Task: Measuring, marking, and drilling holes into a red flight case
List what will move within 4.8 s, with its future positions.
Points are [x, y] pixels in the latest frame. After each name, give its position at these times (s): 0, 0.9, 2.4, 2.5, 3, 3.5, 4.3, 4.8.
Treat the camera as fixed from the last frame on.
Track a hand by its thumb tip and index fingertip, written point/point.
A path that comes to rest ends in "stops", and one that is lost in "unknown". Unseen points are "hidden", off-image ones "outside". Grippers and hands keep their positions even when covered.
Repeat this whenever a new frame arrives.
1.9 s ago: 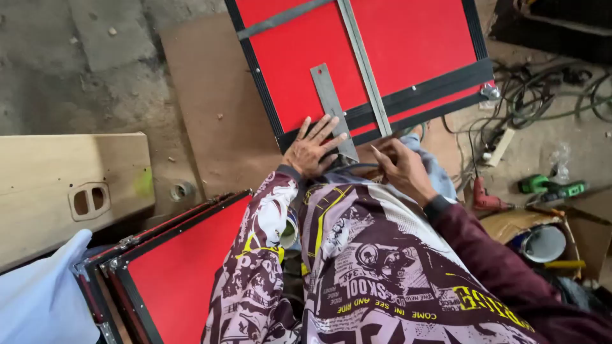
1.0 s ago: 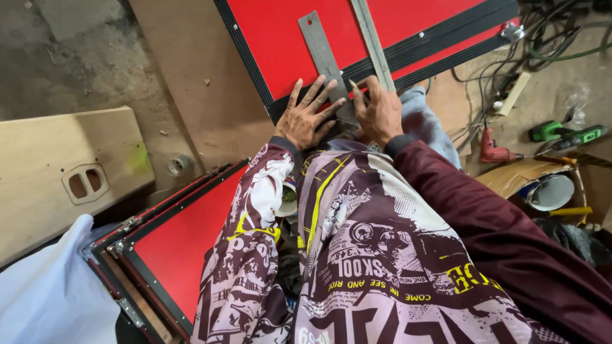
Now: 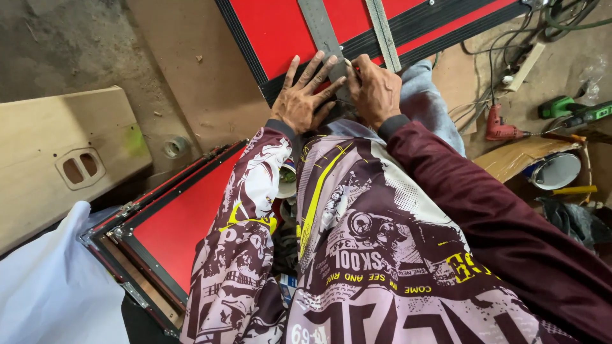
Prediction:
metal try square: [326, 40] [329, 45] [311, 55] [298, 78] [334, 110] [333, 98] stops
white pencil: [348, 64] hidden [417, 111] [425, 105] [392, 114] [380, 106] [356, 100] [349, 98]
left hand: [336, 104]/[346, 77] [329, 103]/[346, 78] [323, 111]/[330, 95] [310, 139]/[309, 108] [328, 116]/[335, 111] [327, 105]/[329, 93] [325, 104]/[326, 94] [325, 104]/[325, 95]
right hand: [350, 68]/[360, 69] [353, 95]/[362, 104] [417, 114]/[417, 111] [432, 110]/[431, 104] [395, 115]/[393, 114] [381, 107]/[383, 115] [360, 101]/[359, 100] [354, 100]/[353, 100]

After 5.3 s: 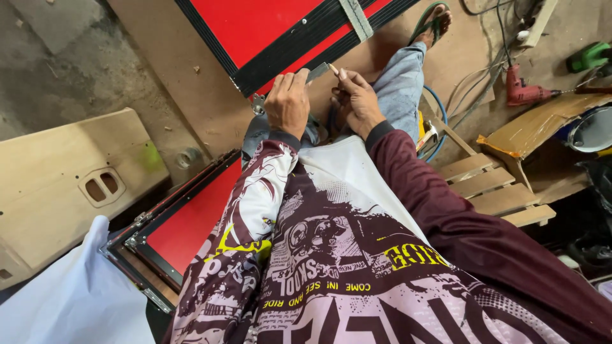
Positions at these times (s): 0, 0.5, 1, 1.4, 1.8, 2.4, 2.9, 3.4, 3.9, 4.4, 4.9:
metal try square: [315, 74] [313, 71] [294, 113] [436, 69] outside outside outside outside outside outside outside
white pencil: [335, 70] [350, 85] outside outside outside outside outside outside outside outside outside
left hand: [309, 79]/[305, 71] [308, 87]/[306, 71] [301, 120]/[292, 110] [438, 114]/[420, 117] [465, 46]/[458, 50] outside outside/[440, 1] outside outside stops
right hand: [339, 70]/[340, 74] [362, 83]/[363, 89] outside unknown

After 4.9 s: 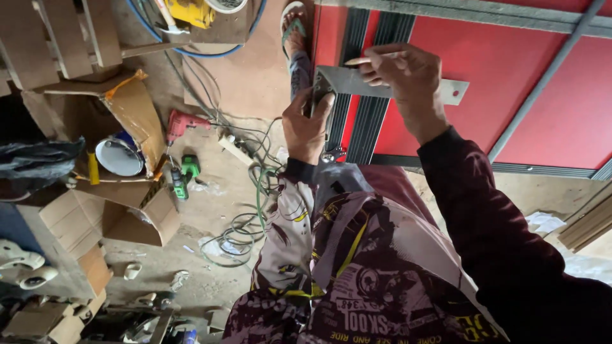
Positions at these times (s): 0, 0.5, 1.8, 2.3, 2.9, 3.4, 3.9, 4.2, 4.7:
metal try square: [361, 82] [364, 83] [323, 76] [323, 69] [319, 66] [318, 67] [307, 64] [317, 65] [228, 130]
white pencil: [368, 59] [388, 68] outside [312, 32] [320, 48] [319, 45] [319, 35] [319, 22] [546, 173]
left hand: [329, 100]/[322, 91] [331, 99]/[322, 91] [343, 119]/[332, 92] [348, 101]/[332, 79] [347, 103]/[330, 78] [345, 100]/[330, 78] [333, 96]/[328, 76] [335, 95]/[328, 76] [227, 147]/[226, 141]
right hand: [373, 62]/[370, 56] [391, 67]/[389, 63] outside [307, 41]/[328, 38] [317, 58]/[337, 49] [314, 49]/[327, 39] [324, 64]/[334, 56] [311, 44]/[324, 26] [538, 168]/[538, 163]

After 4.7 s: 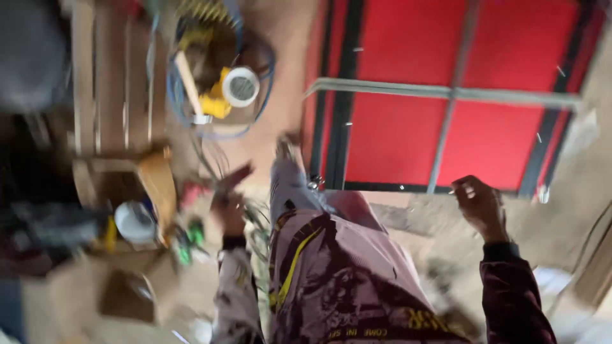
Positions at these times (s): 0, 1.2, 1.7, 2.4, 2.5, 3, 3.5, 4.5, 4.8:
metal try square: [234, 180] [535, 169] [529, 144] [520, 142] [524, 142] stops
white pencil: [463, 190] outside outside [569, 134] [568, 133] [580, 125] [596, 127] [586, 139] [586, 138]
left hand: [232, 191]/[232, 189] [563, 197]/[547, 175] [583, 171]/[569, 153] [563, 154]/[555, 141] [569, 154]/[561, 142] [566, 154]/[561, 141] [565, 153]/[556, 139] stops
right hand: [456, 187]/[456, 185] outside [592, 145]/[592, 134] [559, 140]/[555, 124] [562, 141]/[556, 125] [575, 129]/[568, 119] [600, 130]/[593, 126] [590, 139]/[592, 137] [592, 140]/[589, 136]

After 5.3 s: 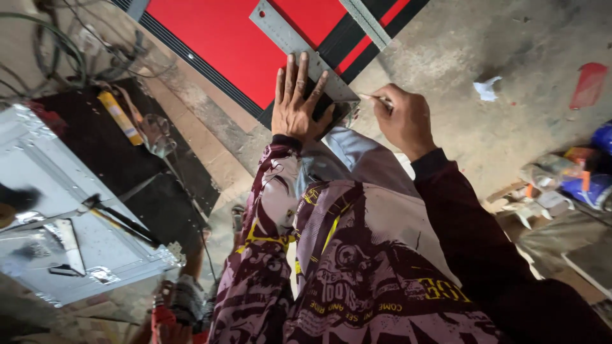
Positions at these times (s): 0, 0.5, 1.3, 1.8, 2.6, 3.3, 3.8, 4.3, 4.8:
metal try square: [305, 55] [299, 103] [330, 91] [336, 90] [333, 92] [337, 95] [332, 97] [409, 101] outside
white pencil: [375, 99] [448, 135] [392, 112] [359, 98] [358, 97] [361, 92] hidden hidden hidden
left hand: [333, 105]/[328, 69] [324, 150]/[319, 123] [323, 107]/[322, 97] [324, 104]/[325, 98] [327, 106]/[324, 99] [328, 106]/[329, 100] [318, 117]/[314, 101] [393, 115]/[389, 109] [482, 42]/[470, 39]
right hand: [377, 103]/[376, 99] [453, 139]/[451, 139] [377, 112]/[375, 114] [369, 92]/[359, 98] [356, 86]/[347, 90] [362, 83]/[349, 88] [393, 111]/[389, 110] [601, 76]/[592, 83] outside

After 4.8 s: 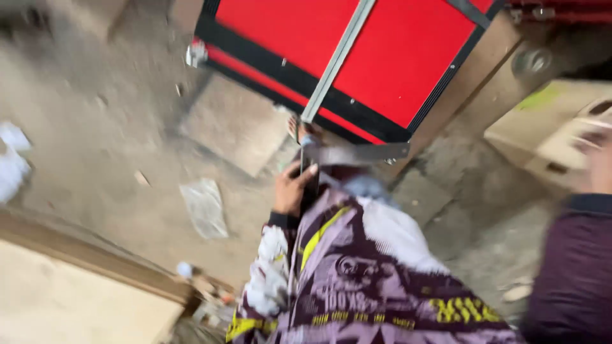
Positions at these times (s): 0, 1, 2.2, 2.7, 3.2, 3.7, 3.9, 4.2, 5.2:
metal try square: [346, 155] [363, 105] [362, 108] [361, 108] [358, 110] [358, 110] [357, 110] [356, 112] [348, 124]
white pencil: hidden hidden [413, 71] [390, 60] [374, 67] [384, 67] [376, 74] [359, 89] [343, 118]
left hand: [314, 175]/[313, 169] [353, 145]/[347, 141] stops
right hand: [374, 216]/[363, 204] [422, 65]/[420, 68] [407, 71]/[409, 74] [385, 61]/[384, 64] [369, 70]/[367, 73] [378, 69]/[377, 72] [371, 76]/[369, 77] [354, 93]/[352, 91] [340, 123]/[338, 120]

